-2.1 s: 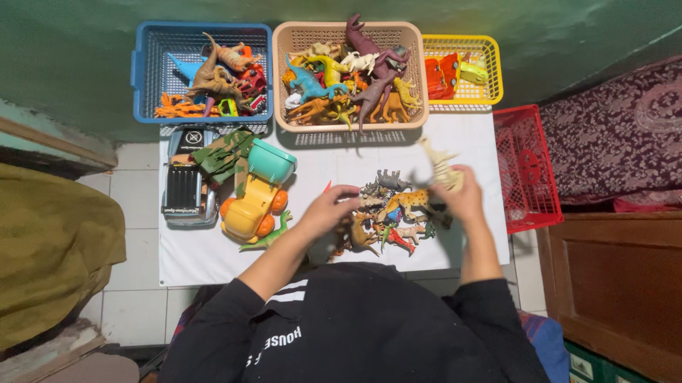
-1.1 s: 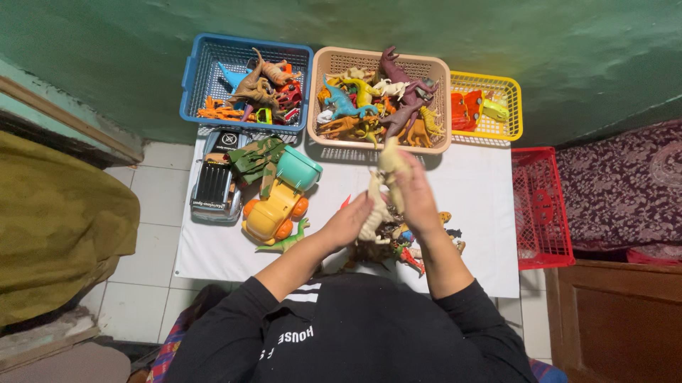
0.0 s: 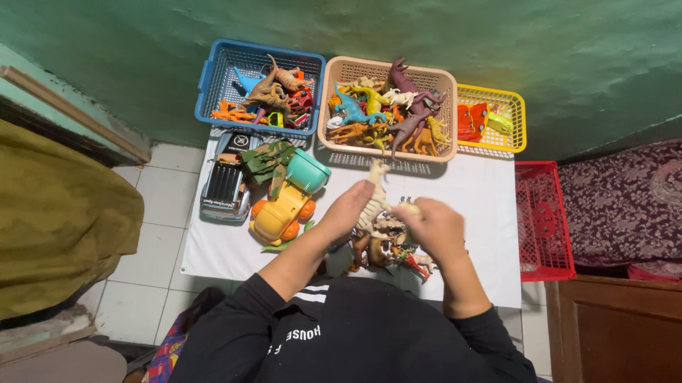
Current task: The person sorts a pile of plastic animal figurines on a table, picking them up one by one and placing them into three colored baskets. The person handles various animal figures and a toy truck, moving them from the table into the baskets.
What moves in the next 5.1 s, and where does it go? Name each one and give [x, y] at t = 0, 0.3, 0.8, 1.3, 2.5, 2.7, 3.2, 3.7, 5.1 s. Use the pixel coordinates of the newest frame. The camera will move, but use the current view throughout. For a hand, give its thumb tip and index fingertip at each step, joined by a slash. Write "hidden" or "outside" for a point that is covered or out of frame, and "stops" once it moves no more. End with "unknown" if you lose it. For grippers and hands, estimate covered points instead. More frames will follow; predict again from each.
cream striped zebra figure: [372, 202] [367, 193] [360, 198] [359, 188] [405, 229] [402, 218] [377, 200] [384, 199] [371, 194]
pale yellow cloth: [411, 213] [376, 215] [370, 215] [410, 202] [413, 179] [418, 164] [384, 204] [411, 191] [390, 225]
left hand: [366, 182]/[379, 188] [356, 173]/[372, 175] [347, 172]/[366, 180] [350, 168]/[363, 174] [385, 200]/[412, 220] [401, 212]/[411, 209] [355, 184]/[381, 193] [358, 187]/[384, 192] [356, 182]/[360, 159]
right hand: [396, 209]/[411, 215] [365, 225]/[381, 216] [375, 221]/[373, 208] [414, 195]/[405, 192] [437, 163]/[413, 172] [431, 169]/[420, 163] [405, 202]/[393, 193] [423, 181]/[413, 167] [377, 220]/[375, 221]

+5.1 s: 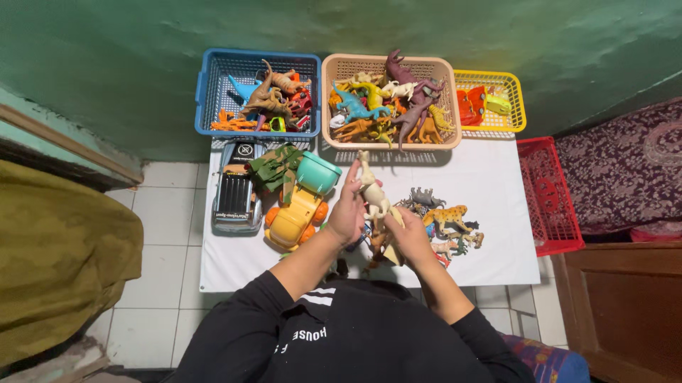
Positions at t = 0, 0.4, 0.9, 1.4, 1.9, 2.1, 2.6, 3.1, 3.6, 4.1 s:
cream striped zebra figure: [373, 193] [365, 187] [374, 188] [375, 183] [373, 193] [383, 215] [378, 183] [356, 177] [360, 171] [414, 154]
pale yellow cloth: [394, 221] [402, 189] [386, 219] [388, 199] [409, 184] [401, 195] [383, 211] [414, 182] [423, 208] [441, 182]
left hand: [358, 182]/[358, 158] [361, 175]/[352, 149] [367, 174]/[377, 176] [370, 187]/[376, 186] [371, 185]/[375, 182] [384, 197]/[391, 200] [380, 185]/[384, 181] [346, 164]/[360, 160] [366, 173]/[360, 163] [367, 194]/[360, 179]
right hand: [381, 217]/[379, 218] [386, 212]/[396, 187] [373, 232]/[384, 219] [397, 209]/[390, 197] [414, 208]/[406, 191] [402, 204]/[403, 200] [379, 221]/[388, 210] [399, 201]/[410, 174] [427, 202]/[419, 186] [436, 151]/[437, 149]

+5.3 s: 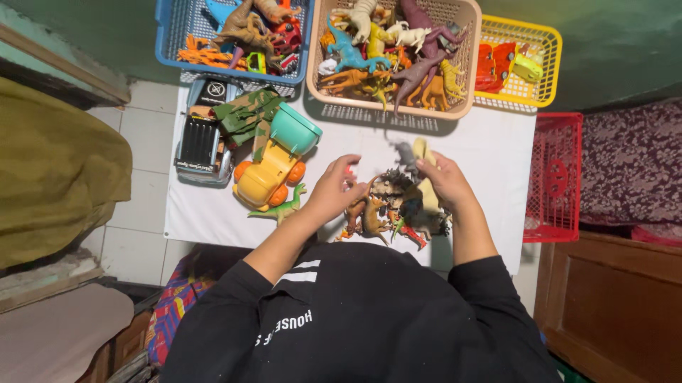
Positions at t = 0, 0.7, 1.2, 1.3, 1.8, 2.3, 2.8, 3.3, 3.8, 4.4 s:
pale yellow cloth: [426, 181] [390, 181] [385, 171] [388, 179] [411, 183] [432, 243] [415, 191] [414, 192] [399, 171] [393, 160]
small gray animal figure: [405, 155] [360, 161] [238, 69] [209, 46] hidden hidden hidden [194, 32] stops
red and white dinosaur figure: [408, 232] [408, 232] [408, 232] [408, 232] [408, 232] [408, 232] [389, 189] [384, 191] [365, 210] [366, 197]
green dinosaur figure: [281, 210] [281, 210] [281, 210] [281, 210] [281, 210] [281, 210] [286, 202] [310, 161] [301, 176] [301, 176]
small blue toy car: [318, 204] [318, 204] [318, 204] [318, 204] [318, 204] [318, 204] [318, 204] [337, 201] hidden hidden
left hand: [365, 187]/[360, 158] [345, 191]/[357, 182] [245, 84]/[231, 70] [217, 55]/[198, 41] [241, 76]/[230, 54] [282, 228]/[285, 210] [291, 245]/[312, 215] [329, 208]/[340, 169] [371, 197]/[380, 192] [372, 182]/[383, 180]
right hand: [418, 162]/[412, 161] [387, 174]/[375, 167] [382, 167]/[374, 158] [384, 165]/[377, 156] [405, 174]/[405, 167] [410, 250]/[455, 215] [395, 200]/[428, 168] [404, 193]/[416, 177] [392, 174]/[394, 154] [413, 149]/[396, 148]

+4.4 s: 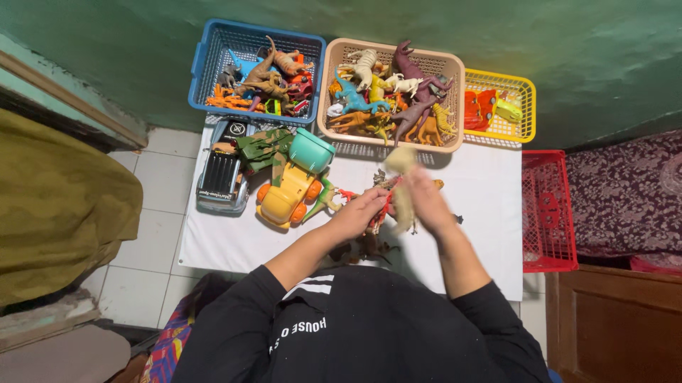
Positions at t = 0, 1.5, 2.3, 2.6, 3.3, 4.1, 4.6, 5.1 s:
pale yellow cloth: [402, 181] [371, 194] [386, 201] [390, 198] [366, 200] [401, 185] [395, 192] [411, 177]
red and white dinosaur figure: [382, 210] [365, 174] [362, 169] [367, 173] [354, 177] [363, 178] [388, 213] [375, 199]
left hand: [383, 202]/[392, 201] [362, 164]/[369, 162] [360, 168]/[357, 157] [366, 175]/[361, 164] [354, 171]/[348, 168] [370, 188]/[373, 172] [386, 219]/[392, 217] [376, 192]/[382, 192]
right hand: [419, 170]/[404, 170] [366, 204]/[371, 189] [381, 203]/[386, 193] [382, 198]/[391, 188] [366, 213]/[373, 202] [401, 183]/[396, 173] [397, 171]/[392, 177] [422, 157]/[415, 151]

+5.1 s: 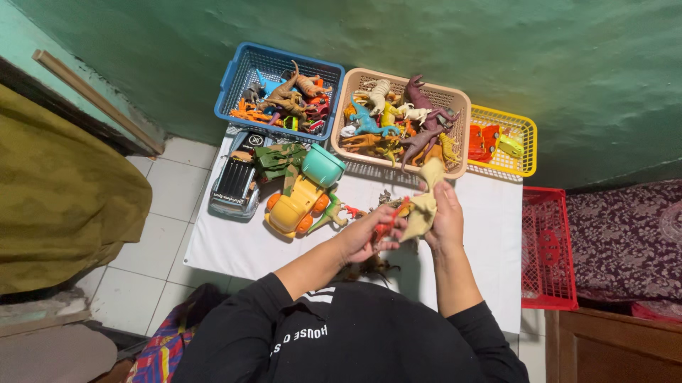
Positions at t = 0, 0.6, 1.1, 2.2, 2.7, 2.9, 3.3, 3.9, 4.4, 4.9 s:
pale yellow cloth: [423, 205] [424, 184] [444, 223] [398, 207] [415, 218] [427, 216] [357, 203] [419, 189] [406, 220] [366, 227]
red and white dinosaur figure: [388, 222] [412, 159] [395, 125] stops
orange spotted leopard figure: hidden hidden [425, 220] [382, 212] [398, 229] [387, 218] [361, 189] [386, 219] [356, 199] [357, 199]
left hand: [390, 216]/[395, 217] [365, 214]/[368, 206] [357, 223]/[362, 219] [390, 229]/[380, 201] [402, 246]/[399, 214] [382, 209]/[389, 202] [346, 187]/[372, 190] [380, 205]/[391, 205] [347, 182]/[363, 180] [341, 179]/[359, 183]
right hand: [435, 187]/[428, 181] [413, 182]/[426, 169] [447, 239]/[443, 208] [404, 200]/[401, 190] [430, 179]/[419, 179] [449, 175]/[435, 176] [369, 236]/[361, 207] [439, 170]/[421, 176] [408, 207]/[405, 192] [365, 242]/[364, 234]

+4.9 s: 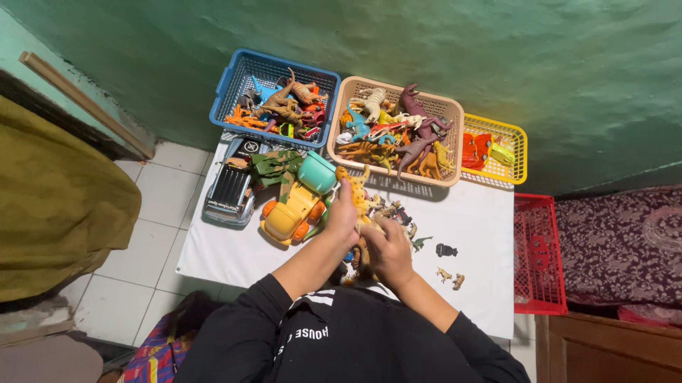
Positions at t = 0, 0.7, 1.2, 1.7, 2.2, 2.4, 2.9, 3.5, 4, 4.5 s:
pale yellow cloth: [368, 224] [393, 200] [412, 206] [363, 198] [395, 187] [390, 194] [359, 194] [365, 198] [386, 196] [395, 194]
orange spotted leopard figure: [357, 197] [391, 230] [393, 251] [361, 216] [372, 222] [388, 247] [362, 181] [356, 179] [383, 236] [370, 248]
left hand: [340, 178]/[359, 182] [393, 230]/[397, 220] [396, 231]/[402, 212] [354, 187]/[356, 185] [370, 191]/[369, 184] [389, 221]/[386, 197] [359, 186]/[349, 172] [361, 183]/[369, 184] [386, 229]/[396, 215] [382, 220]/[389, 230]
right hand: [366, 239]/[366, 231] [408, 176]/[400, 185] [422, 180]/[407, 198] [369, 220]/[366, 191] [404, 195]/[408, 167] [385, 189]/[388, 185] [366, 224]/[366, 196] [364, 234]/[361, 215] [389, 186]/[392, 185] [380, 196]/[389, 187]

